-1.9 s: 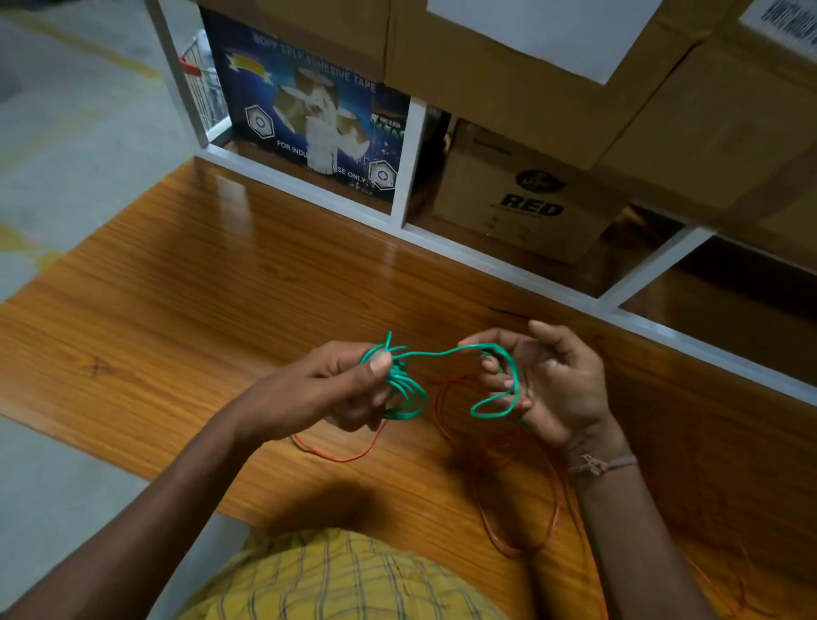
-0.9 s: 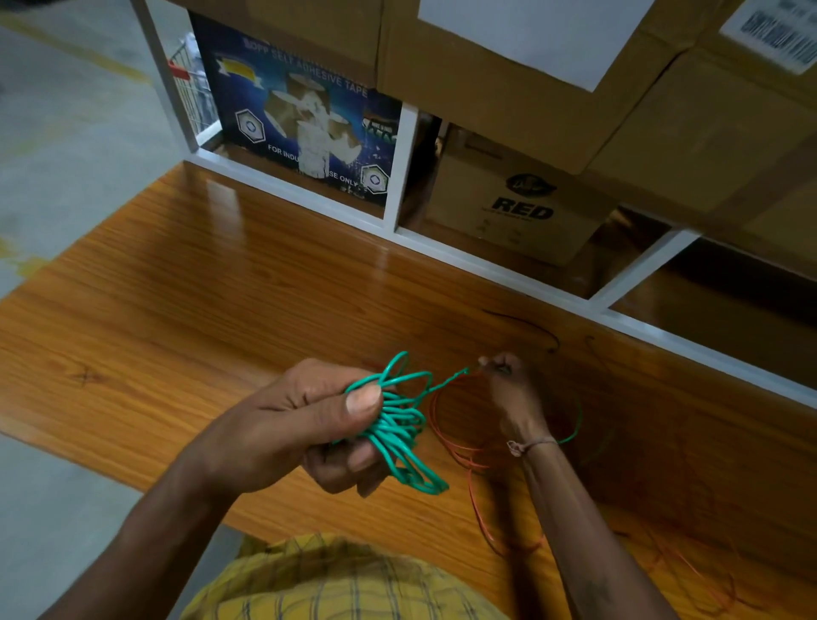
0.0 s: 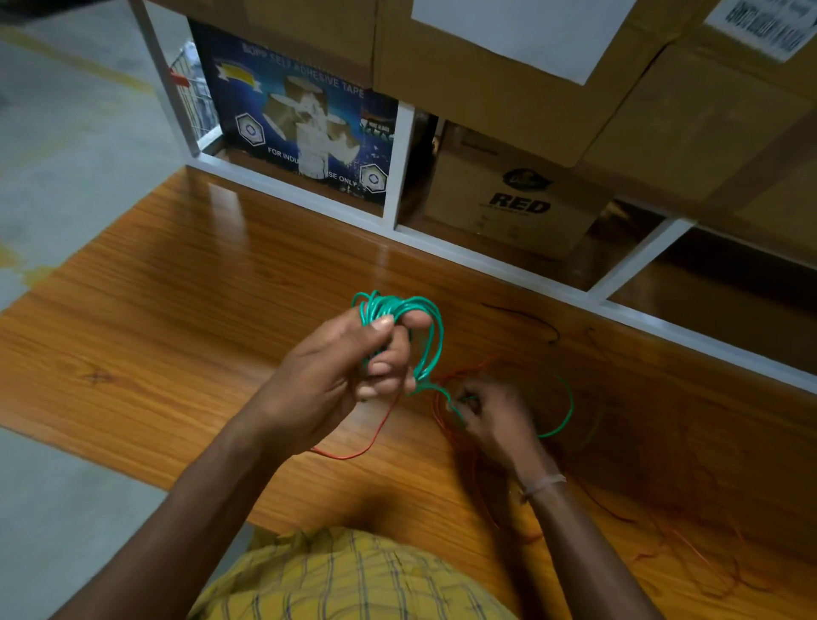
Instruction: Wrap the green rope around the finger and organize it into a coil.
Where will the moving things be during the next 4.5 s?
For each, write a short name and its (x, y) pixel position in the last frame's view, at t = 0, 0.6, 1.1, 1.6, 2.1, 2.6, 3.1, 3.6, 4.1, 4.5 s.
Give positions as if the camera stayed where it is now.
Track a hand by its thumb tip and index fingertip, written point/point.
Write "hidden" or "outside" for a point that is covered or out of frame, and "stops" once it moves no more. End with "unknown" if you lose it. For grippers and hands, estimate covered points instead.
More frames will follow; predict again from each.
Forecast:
green rope: (403, 330) (396, 391) (381, 371) (342, 314) (341, 348) (356, 357) (319, 321) (346, 305) (358, 290) (331, 290)
left hand: (388, 319)/(427, 327) (385, 346)/(393, 384) (346, 327)/(366, 357) (366, 333)/(395, 312) (383, 387)/(343, 389) (373, 375)/(370, 400) (349, 350)/(326, 360) (358, 322)/(336, 345) (351, 287)/(357, 312) (341, 287)/(348, 311)
right hand: (451, 407)/(453, 408) (466, 391)/(430, 390) (426, 379)/(426, 397) (382, 490)/(371, 455) (451, 366)/(459, 376) (447, 321)/(453, 300) (463, 316)/(456, 300) (407, 395)/(412, 386) (374, 403)/(398, 417) (467, 322)/(422, 352)

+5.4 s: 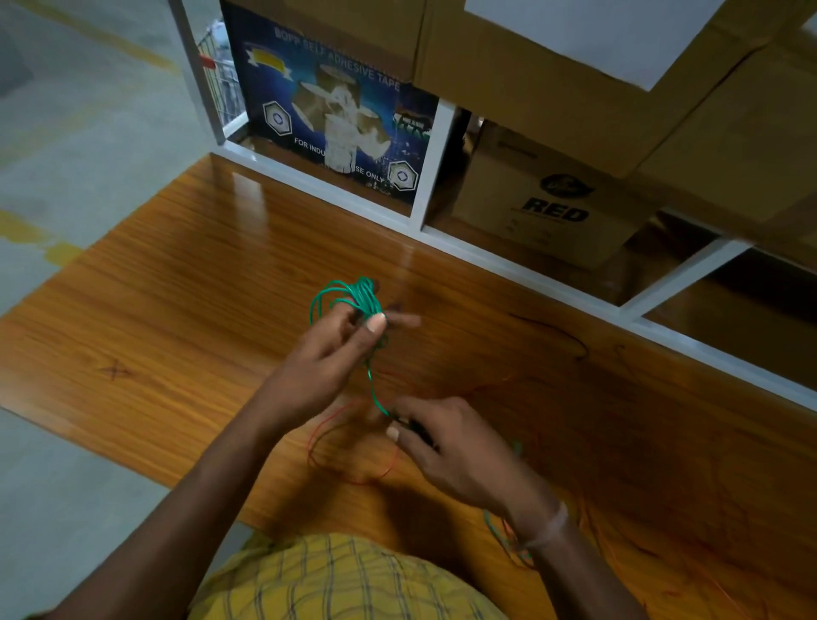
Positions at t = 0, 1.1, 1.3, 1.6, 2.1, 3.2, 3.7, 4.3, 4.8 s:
green rope: (352, 300) (333, 289) (350, 316) (405, 368) (356, 297) (458, 448) (546, 497) (627, 512) (658, 509)
left hand: (382, 318)/(405, 320) (373, 315)/(361, 309) (383, 348)/(357, 360) (405, 373)/(423, 392) (385, 323)/(405, 325) (458, 456)/(434, 463) (550, 495)/(535, 513) (655, 492)/(626, 486) (692, 474)/(669, 492)
right hand: (389, 427)/(390, 429) (394, 411)/(396, 410) (435, 355)/(439, 365) (468, 303)/(471, 311) (387, 422)/(384, 424) (511, 398)/(482, 368) (595, 449)/(557, 450) (692, 470)/(628, 493) (719, 470)/(653, 483)

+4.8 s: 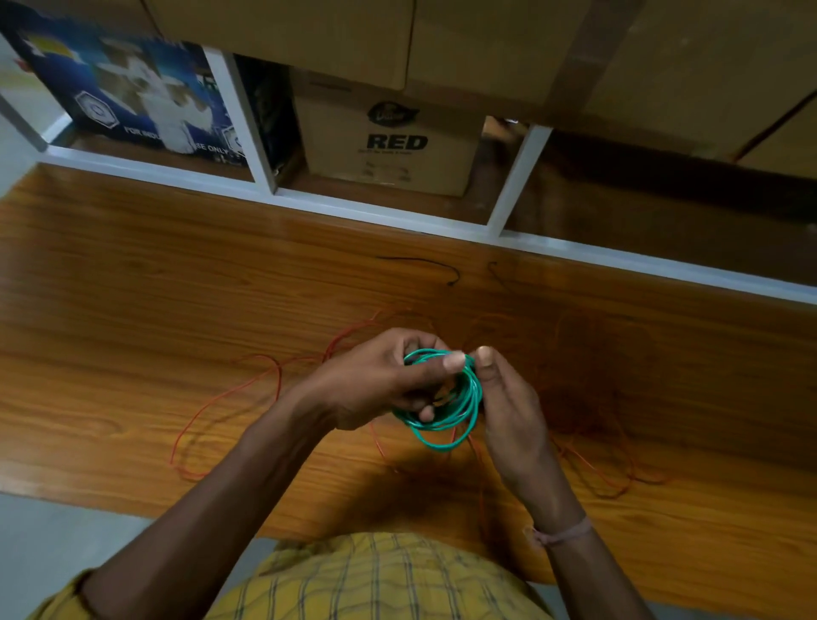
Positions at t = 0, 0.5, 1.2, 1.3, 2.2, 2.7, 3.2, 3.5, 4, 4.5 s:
green rope: (442, 396) (445, 376) (437, 332) (434, 326) (412, 314) (402, 347) (392, 360) (403, 372) (407, 387) (420, 364)
short black twist tie: (495, 272) (495, 272) (495, 272) (495, 272) (490, 256) (417, 340) (406, 360) hidden hidden hidden
left hand: (462, 357)/(445, 378) (460, 327)/(438, 349) (431, 293)/(428, 304) (429, 289)/(425, 297) (404, 280)/(403, 289) (394, 307)/(388, 317) (392, 319)/(382, 327) (407, 324)/(395, 328) (417, 336)/(405, 344) (429, 340)/(419, 349)
right hand: (483, 346)/(456, 376) (478, 340)/(455, 364) (453, 309)/(448, 327) (449, 306)/(444, 320) (488, 261)/(488, 264) (428, 343)/(415, 333) (406, 360)/(412, 311) (411, 349)/(418, 305) (402, 370)/(419, 310) (423, 365)/(436, 330)

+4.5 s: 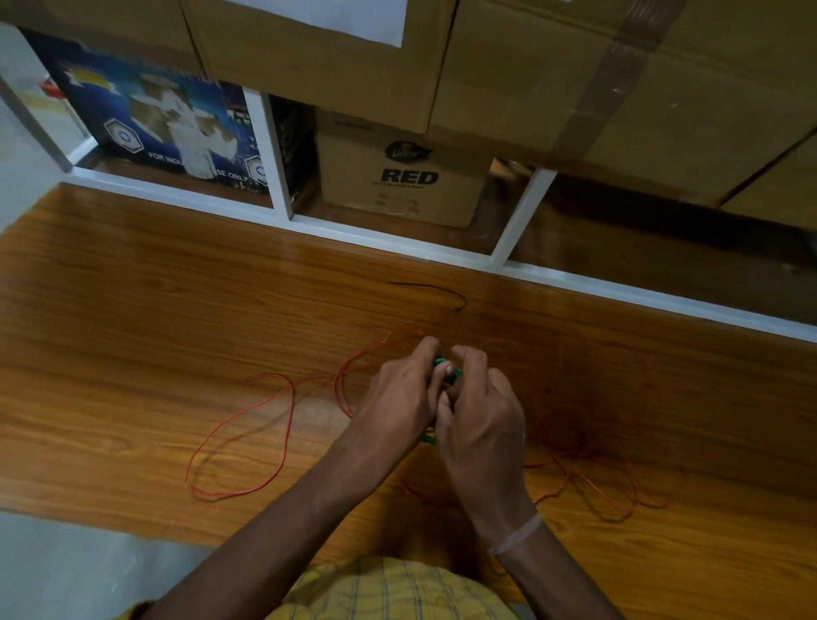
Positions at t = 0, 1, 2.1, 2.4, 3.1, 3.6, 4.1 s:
green rope: (442, 384) (473, 369) (477, 363) (479, 360) (482, 388) (477, 402) (470, 398)
short black twist tie: hidden hidden (499, 327) (495, 319) (508, 339) (505, 352) (498, 350)
left hand: (450, 361)/(441, 370) (469, 346)/(471, 351) (475, 335)/(477, 316) (474, 328)/(477, 311) (484, 346)/(491, 337) (479, 355)/(491, 351) (473, 354)/(484, 352)
right hand: (443, 385)/(458, 352) (477, 374)/(519, 336) (515, 347)/(526, 336) (503, 353)/(510, 343) (511, 357)/(515, 345) (509, 367)/(524, 330) (504, 361)/(505, 360)

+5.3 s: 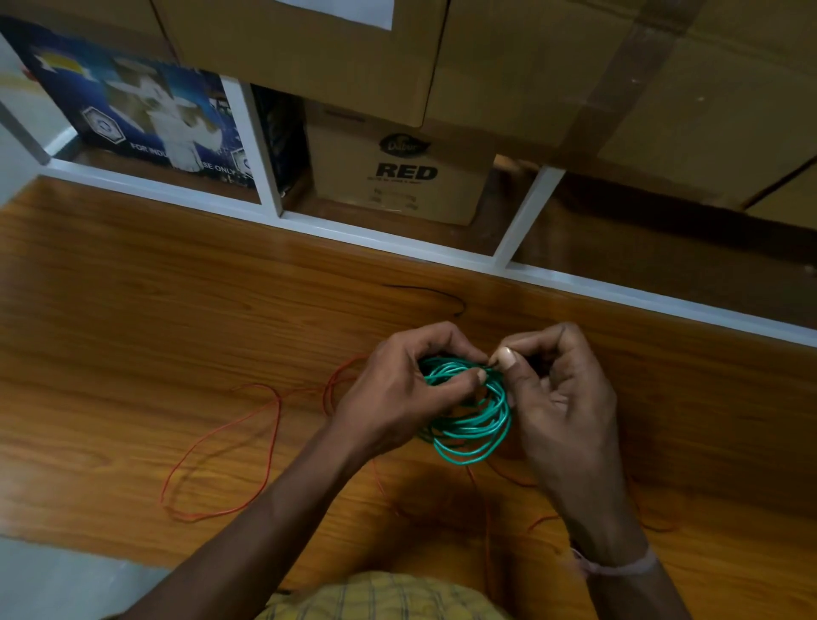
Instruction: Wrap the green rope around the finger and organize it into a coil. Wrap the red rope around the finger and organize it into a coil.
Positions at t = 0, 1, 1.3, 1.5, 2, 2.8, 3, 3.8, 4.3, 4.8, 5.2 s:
green rope: (465, 412) (471, 350) (495, 315) (510, 303) stops
red rope: (468, 479) (468, 479) (468, 479) (468, 479) (468, 479) (376, 440) (339, 462) (348, 433) (317, 322) (266, 432) (318, 431)
short black twist tie: (493, 367) (477, 317) (505, 295) (526, 279) (517, 281) stops
left hand: (472, 377)/(476, 365) (463, 328)/(466, 314) (474, 302)/(472, 291) (484, 298)/(477, 281) (373, 337)/(382, 327) (287, 428)/(288, 445) (308, 438)/(309, 459) (251, 478)/(259, 491) (109, 321)/(124, 308) (214, 383)/(240, 383) (263, 465)/(298, 485)
right hand: (505, 354)/(508, 352) (502, 317)/(497, 321) (512, 309)/(515, 314) (523, 300)/(529, 298) (495, 337)/(500, 323) (367, 444)/(367, 445) (325, 480)/(330, 476) (366, 415)/(366, 417) (325, 437)/(329, 436) (247, 546)/(263, 562) (314, 442)/(313, 462)

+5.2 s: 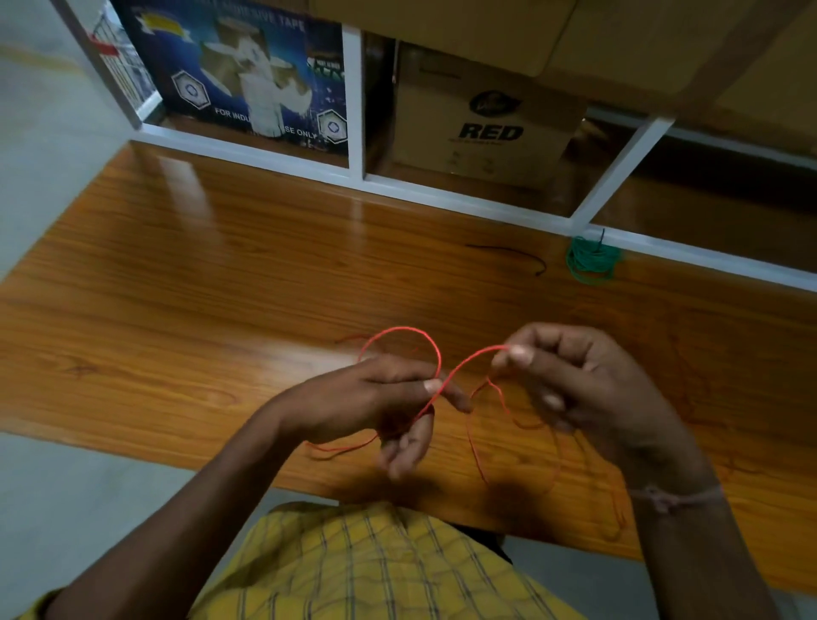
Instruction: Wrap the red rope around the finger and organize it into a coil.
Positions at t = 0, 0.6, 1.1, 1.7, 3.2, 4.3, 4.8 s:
red rope: (440, 371) (429, 319) (395, 315) (444, 308) (415, 305) (463, 243) (455, 269)
left hand: (439, 381)/(462, 403) (423, 320)/(446, 351) (376, 246)/(393, 265) (433, 295)/(451, 329) (416, 298)/(435, 287) (511, 231)/(527, 208) (487, 277)/(488, 263)
right hand: (508, 351)/(501, 372) (470, 322)/(456, 341) (448, 434)/(411, 401) (530, 231)/(486, 219) (454, 371)/(438, 370) (533, 331)/(514, 342) (624, 347)/(617, 349)

